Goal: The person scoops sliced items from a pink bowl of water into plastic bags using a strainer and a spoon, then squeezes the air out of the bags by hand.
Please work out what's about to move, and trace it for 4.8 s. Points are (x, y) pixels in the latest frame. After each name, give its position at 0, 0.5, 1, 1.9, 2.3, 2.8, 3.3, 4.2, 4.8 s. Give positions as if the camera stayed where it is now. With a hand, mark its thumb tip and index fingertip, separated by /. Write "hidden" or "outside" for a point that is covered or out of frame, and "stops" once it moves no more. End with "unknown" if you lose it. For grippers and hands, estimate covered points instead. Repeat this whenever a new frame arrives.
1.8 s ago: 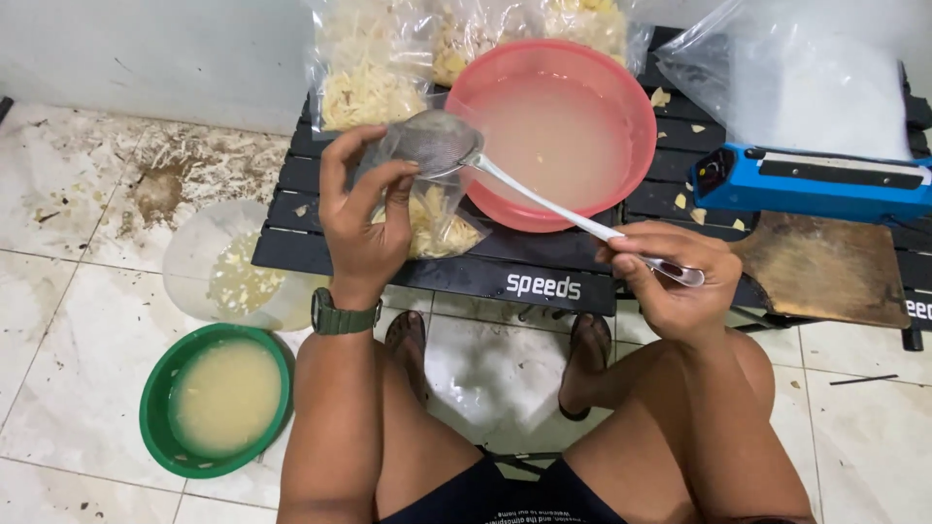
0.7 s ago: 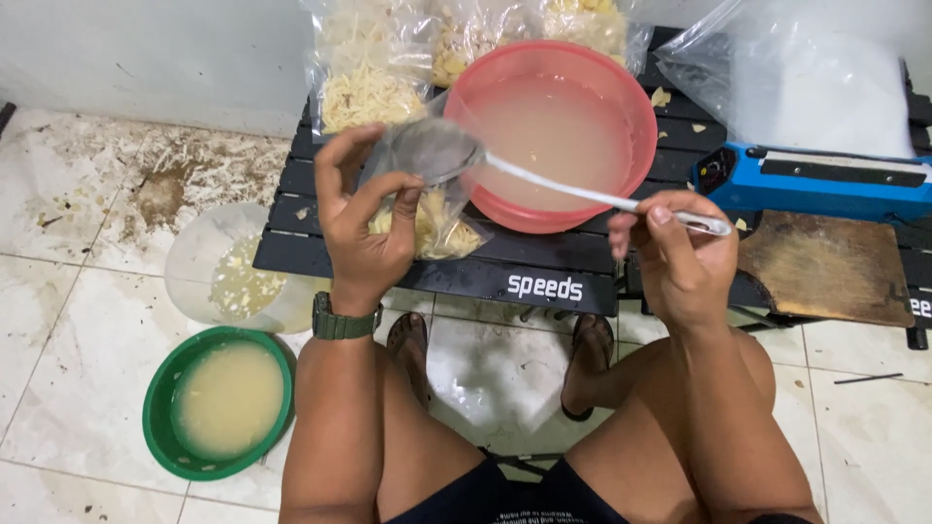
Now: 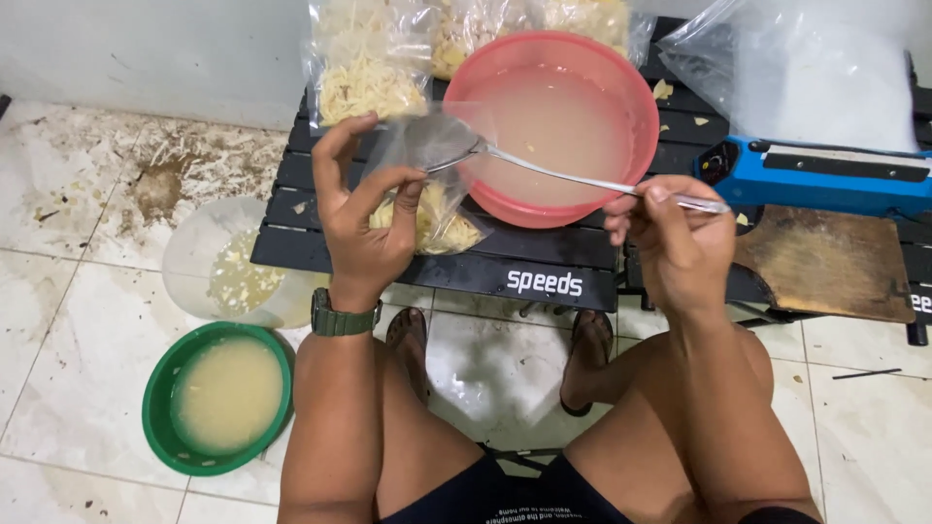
long-handled metal ladle: (558, 175) (563, 169) (570, 142) (618, 159) stops
clear plastic bag of pale yellow slices: (427, 199) (424, 199) (425, 200) (433, 190) (429, 190) (432, 197) (419, 216) (483, 236) (491, 230)
left hand: (415, 168)/(423, 179) (415, 170)/(427, 180) (413, 166)/(424, 172) (392, 157)/(402, 159) (407, 169)/(406, 180) (446, 223)/(435, 233) (440, 252)/(419, 221) (460, 219)/(458, 203) (483, 248)/(480, 206)
right hand: (662, 193)/(644, 191) (665, 189)/(646, 187) (715, 178)/(676, 169) (739, 162)/(693, 155) (727, 176)/(731, 175) (474, 208)/(501, 153) (454, 191)/(459, 153) (588, 178)/(597, 173) (554, 203)/(577, 171)

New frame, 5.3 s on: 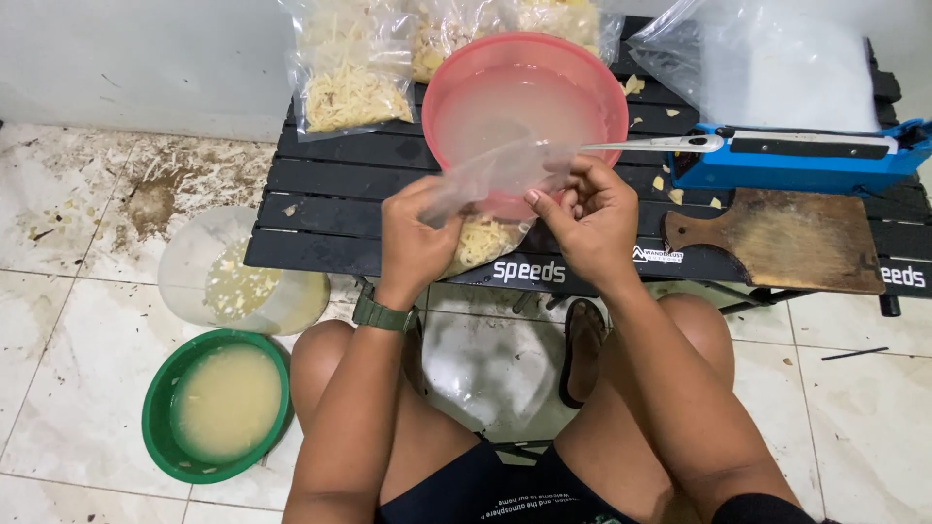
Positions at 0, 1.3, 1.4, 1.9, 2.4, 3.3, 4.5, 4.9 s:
clear plastic bag of pale yellow slices: (485, 208) (492, 219) (492, 215) (496, 215) (489, 223) (502, 209) (574, 158) (554, 143)
left hand: (472, 197)/(474, 192) (493, 218)/(481, 183) (490, 223)/(481, 193) (477, 208)/(479, 194) (461, 200)/(475, 181) (476, 179)/(479, 198) (552, 246)/(525, 154) (543, 221)/(521, 176)
right hand: (532, 193)/(549, 165) (513, 210)/(512, 199) (507, 212)/(515, 192) (514, 210)/(542, 224) (512, 233)/(521, 196) (528, 239)/(530, 209) (585, 230)/(615, 159) (607, 187)/(621, 142)

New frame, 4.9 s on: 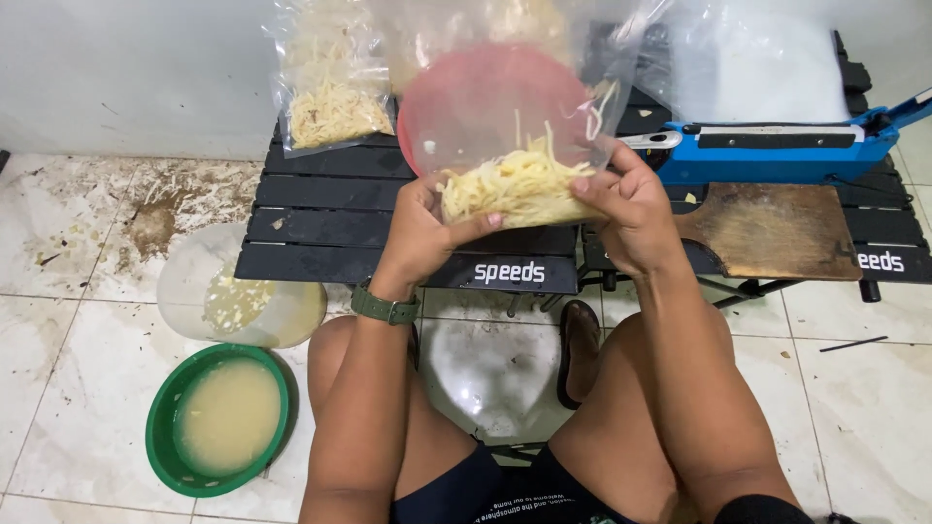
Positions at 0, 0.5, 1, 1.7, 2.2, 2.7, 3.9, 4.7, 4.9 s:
clear plastic bag of pale yellow slices: (517, 146) (553, 137) (524, 146) (510, 163) (524, 89) (509, 32) (511, 32) (527, 25) (530, 24)
left hand: (509, 220)/(488, 179) (503, 135)/(514, 141) (475, 150)/(493, 153) (426, 179)/(397, 97) (498, 122)/(517, 39) (498, 36)/outside outside/(498, 1) (502, 0)/(514, 10) outside/(510, 23)
right hand: (570, 185)/(583, 141) (653, 156)/(627, 119) (608, 143)/(669, 126) (515, 206)/(549, 148) (525, 87)/(517, 43) (514, 49)/(511, 37) (545, 22)/outside outside/(545, 13) outside/(551, 5)

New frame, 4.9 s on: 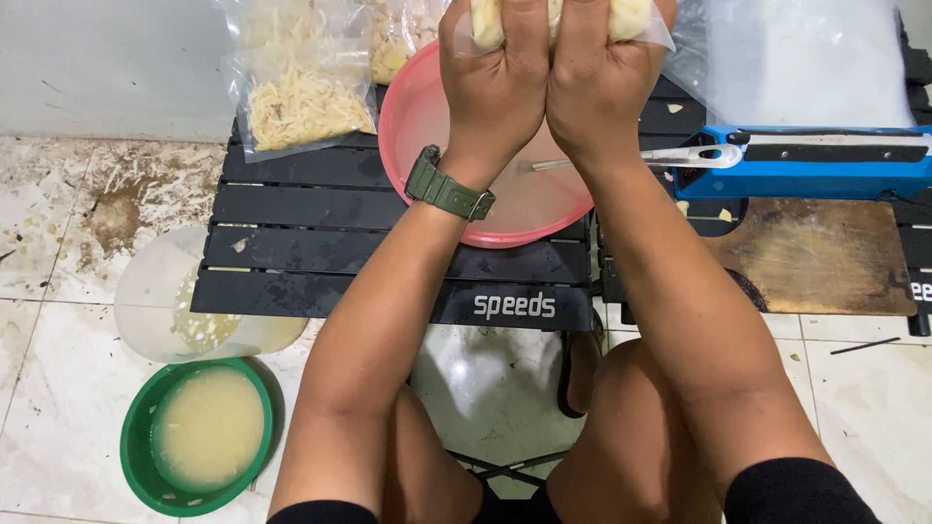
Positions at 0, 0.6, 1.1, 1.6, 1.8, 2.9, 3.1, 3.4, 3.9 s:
clear plastic bag of pale yellow slices: (558, 25) (560, 24) (564, 25) (568, 25) (569, 24) (583, 22) (561, 22) (578, 21) (559, 46)
left hand: outside/(529, 21) outside/(529, 21) outside/(529, 27) outside/(538, 15) outside/(535, 16) outside outside outside outside
right hand: outside outside/(586, 19) outside/(586, 5) outside/(592, 29) outside/(594, 25) outside/(580, 5) outside/(567, 4) outside outside/(551, 16)

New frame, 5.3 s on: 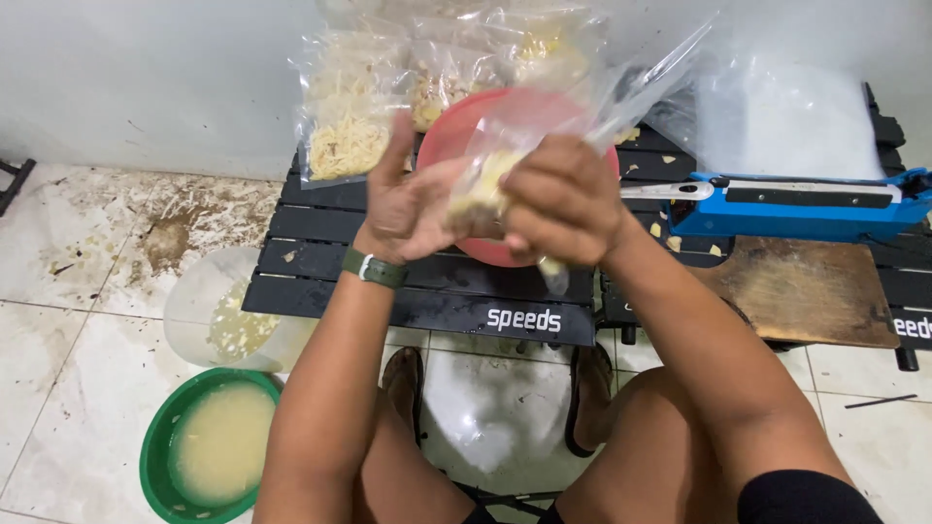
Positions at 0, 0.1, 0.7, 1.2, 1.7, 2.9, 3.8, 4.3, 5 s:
clear plastic bag of pale yellow slices: (517, 175) (516, 179) (522, 188) (545, 198) (537, 209) (534, 214) (531, 226) (522, 244) (522, 243)
left hand: (401, 110)/(522, 134) (410, 128)/(501, 153) (459, 142)/(457, 136) (522, 263)/(472, 173) (521, 277)/(503, 237) (480, 233)/(473, 232) (469, 211)/(469, 210) (471, 228)/(466, 226) (467, 227)/(467, 235)
right hand: (510, 236)/(521, 214) (485, 268)/(491, 244) (562, 292)/(662, 174) (600, 218)/(605, 215) (538, 272)/(564, 217) (562, 281)/(575, 234) (593, 228)/(613, 224) (586, 230)/(602, 223) (580, 230)/(589, 220)

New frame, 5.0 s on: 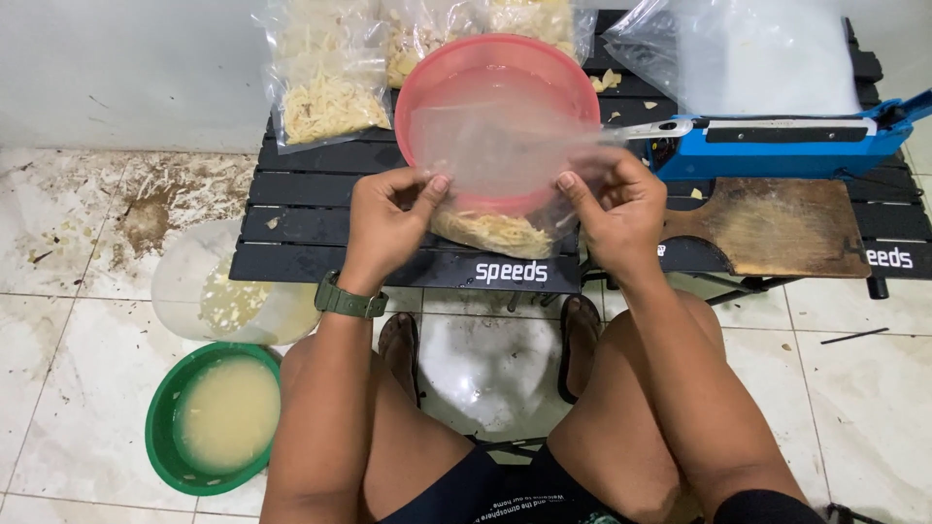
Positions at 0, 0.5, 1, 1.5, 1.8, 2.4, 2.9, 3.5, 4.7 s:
long-handled metal ladle: (582, 138) (582, 138) (582, 138) (582, 138) (582, 138) (582, 138) (582, 138) (561, 117) (529, 113)
clear plastic bag of pale yellow slices: (502, 189) (500, 193) (448, 187) (430, 184) (431, 182) (405, 185) (411, 195) (408, 192) (401, 190)
left hand: (447, 176)/(448, 185) (442, 168)/(415, 133) (382, 121)/(365, 81) (382, 125)/(402, 126) (388, 128)/(414, 123) (313, 132)/(351, 133) (346, 149)/(369, 145) (337, 146)/(354, 137) (335, 148)/(345, 144)
right hand: (560, 172)/(568, 161) (572, 164)/(595, 139) (504, 182)/(519, 166) (466, 214)/(478, 203) (510, 126)/(494, 136) (481, 120)/(478, 137) (635, 93)/(677, 60) (598, 139)/(590, 127) (605, 112)/(593, 111)

